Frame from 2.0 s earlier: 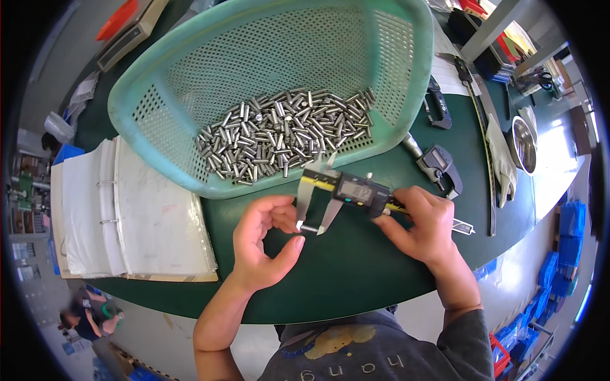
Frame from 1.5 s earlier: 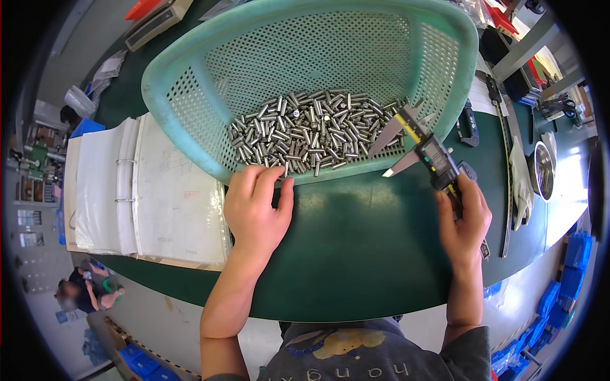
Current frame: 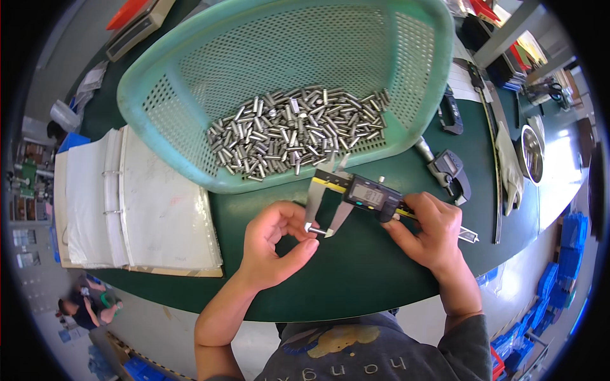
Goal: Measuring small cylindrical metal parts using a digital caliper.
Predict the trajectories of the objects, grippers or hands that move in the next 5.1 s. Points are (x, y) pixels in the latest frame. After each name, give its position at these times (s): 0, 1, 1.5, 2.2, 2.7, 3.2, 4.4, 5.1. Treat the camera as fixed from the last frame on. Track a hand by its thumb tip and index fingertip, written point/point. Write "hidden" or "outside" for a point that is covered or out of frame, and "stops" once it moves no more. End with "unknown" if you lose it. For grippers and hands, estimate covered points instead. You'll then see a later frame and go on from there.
digital caliper: (369, 196) (372, 198) (406, 154) (402, 163) (393, 175) (384, 186) (427, 139) (401, 161)
small steel pin: (317, 231) (322, 238) (349, 175) hidden hidden hidden hidden hidden
small steel pin: hidden hidden hidden hidden (311, 202) (319, 220) hidden hidden
left hand: (313, 241)/(305, 215) (317, 245)/(316, 230) (276, 206)/(273, 200) (256, 157)/(250, 150) (297, 205)/(298, 194) (309, 225)/(310, 211) (257, 170)/(250, 162) (265, 163)/(256, 164)
right hand: (385, 221)/(405, 205) (387, 224)/(406, 206) (413, 189)/(430, 173) (412, 193)/(427, 175) (403, 206)/(417, 183) (393, 216)/(407, 194) (430, 173)/(445, 159) (413, 192)/(428, 176)

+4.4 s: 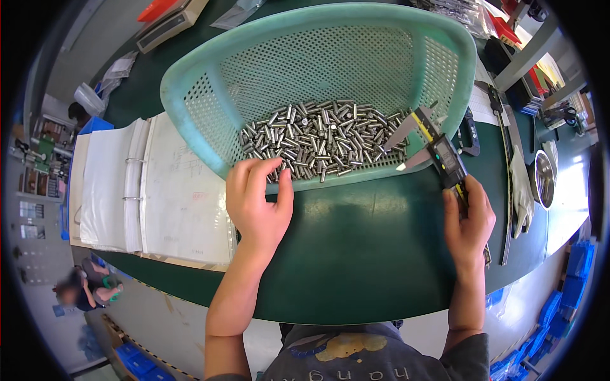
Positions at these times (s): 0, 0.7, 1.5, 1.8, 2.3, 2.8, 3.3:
digital caliper: (446, 158) (421, 177) (396, 201) (397, 202) (393, 206) (394, 206) (389, 209)
small steel pin: hidden (291, 162) (342, 228) (343, 231) (343, 241) (342, 240) (336, 238)
left hand: (284, 172)/(279, 164) (293, 167)/(285, 166) (338, 231)/(334, 186) (336, 234)/(326, 182) (337, 242)/(328, 186) (334, 244)/(318, 189) (328, 246)/(322, 200)
right hand: (447, 191)/(461, 178) (430, 208)/(445, 193) (408, 231)/(423, 211) (409, 231)/(423, 213) (409, 234)/(426, 219) (406, 232)/(423, 216) (401, 236)/(425, 221)

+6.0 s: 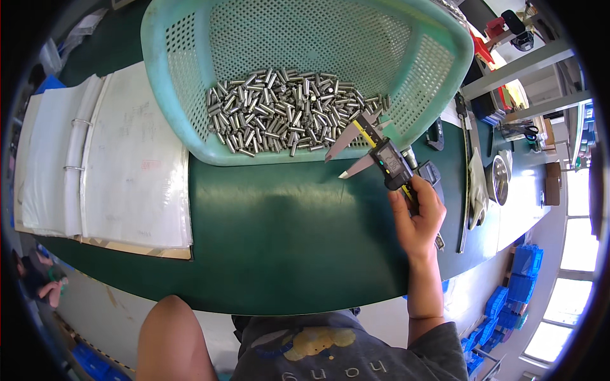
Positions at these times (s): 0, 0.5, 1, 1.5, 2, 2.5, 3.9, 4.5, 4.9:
digital caliper: (390, 162) (390, 164) (388, 163) (387, 166) (384, 168) (379, 174) (353, 184) (350, 198) (348, 192)
right hand: (391, 192)/(407, 179) (391, 192)/(407, 179) (388, 192)/(403, 178) (392, 195)/(406, 180) (389, 196)/(403, 181) (388, 203)/(401, 188) (362, 210)/(378, 185) (364, 220)/(384, 192) (363, 219)/(381, 191)

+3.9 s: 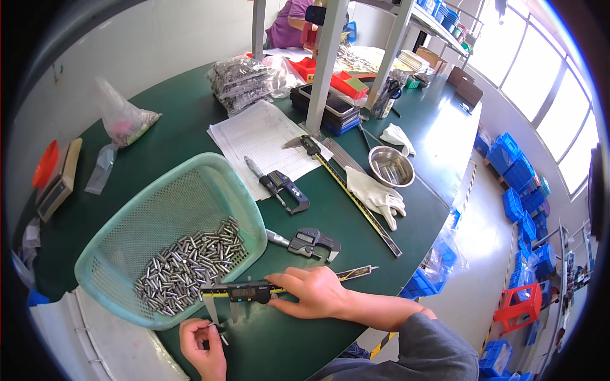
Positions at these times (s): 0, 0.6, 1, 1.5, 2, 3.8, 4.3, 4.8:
digital caliper: (253, 291) (252, 305) (249, 302) (250, 298) (271, 276) (276, 249) stops
small steel pin: (224, 339) (220, 338) (220, 334) (227, 338) (247, 321) (248, 284) (237, 286) (237, 286)
left hand: (209, 326)/(202, 325) (207, 327)/(198, 325) (208, 327)/(199, 326) (212, 331)/(204, 327) (235, 331)/(226, 321) (224, 327)/(212, 320) (189, 314)/(183, 312) (219, 311)/(215, 335)
right hand: (274, 302)/(271, 279) (277, 310)/(271, 285) (276, 309)/(270, 285) (275, 304)/(270, 280) (289, 292)/(284, 269) (289, 275)/(299, 255) (297, 262)/(298, 242) (297, 269)/(298, 247)

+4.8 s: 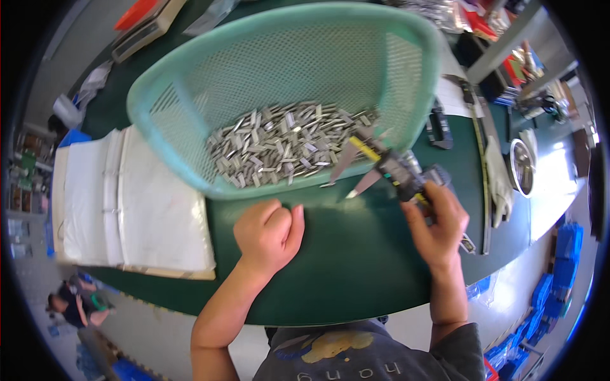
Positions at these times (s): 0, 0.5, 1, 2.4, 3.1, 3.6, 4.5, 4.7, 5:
digital caliper: (397, 173) (366, 187) (373, 189) (396, 179) (402, 181) (403, 175) (374, 200) stops
left hand: (295, 206)/(275, 232) (305, 208)/(308, 198) (313, 160)/(314, 151) (219, 166)/(220, 161) (232, 147)/(229, 149) (246, 144)/(241, 140) (312, 237)/(299, 199) (311, 239)/(299, 201) (309, 244)/(300, 207)
right hand: (403, 204)/(420, 184) (383, 215)/(400, 194) (386, 216)/(409, 193) (400, 209)/(417, 191) (404, 211)/(421, 191) (409, 204)/(424, 188) (384, 226)/(396, 203) (384, 227)/(396, 204) (382, 230)/(398, 209)

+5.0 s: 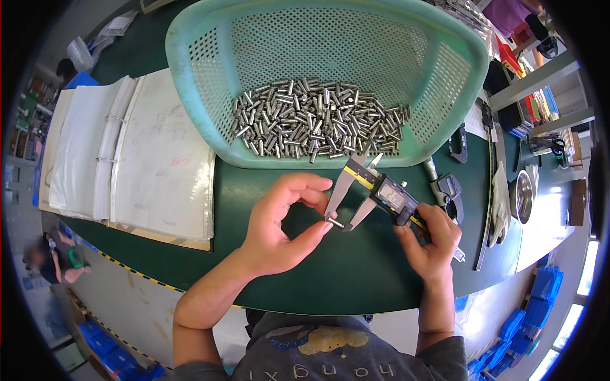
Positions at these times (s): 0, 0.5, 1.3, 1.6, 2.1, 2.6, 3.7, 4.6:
digital caliper: (394, 197) (384, 199) (389, 198) (384, 198) (418, 165) (427, 178) (421, 187) (395, 196)
small steel pin: (335, 223) (328, 223) (333, 225) (329, 222) (365, 173) hidden hidden hidden
small steel pin: hidden hidden hidden hidden hidden (285, 147) (339, 202) (337, 218)
left hand: (327, 225)/(329, 184) (324, 232)/(324, 205) (329, 230)/(329, 215) (327, 236)/(326, 210) (328, 224)/(308, 219) (286, 153)/(275, 161) (338, 205)/(343, 181) (335, 223)/(334, 177)
right hand: (396, 226)/(414, 209) (391, 226)/(414, 216) (395, 225)/(416, 213) (392, 224)/(416, 216) (415, 196)/(434, 188) (424, 203)/(442, 186) (423, 214)/(434, 199) (399, 221)/(413, 198)

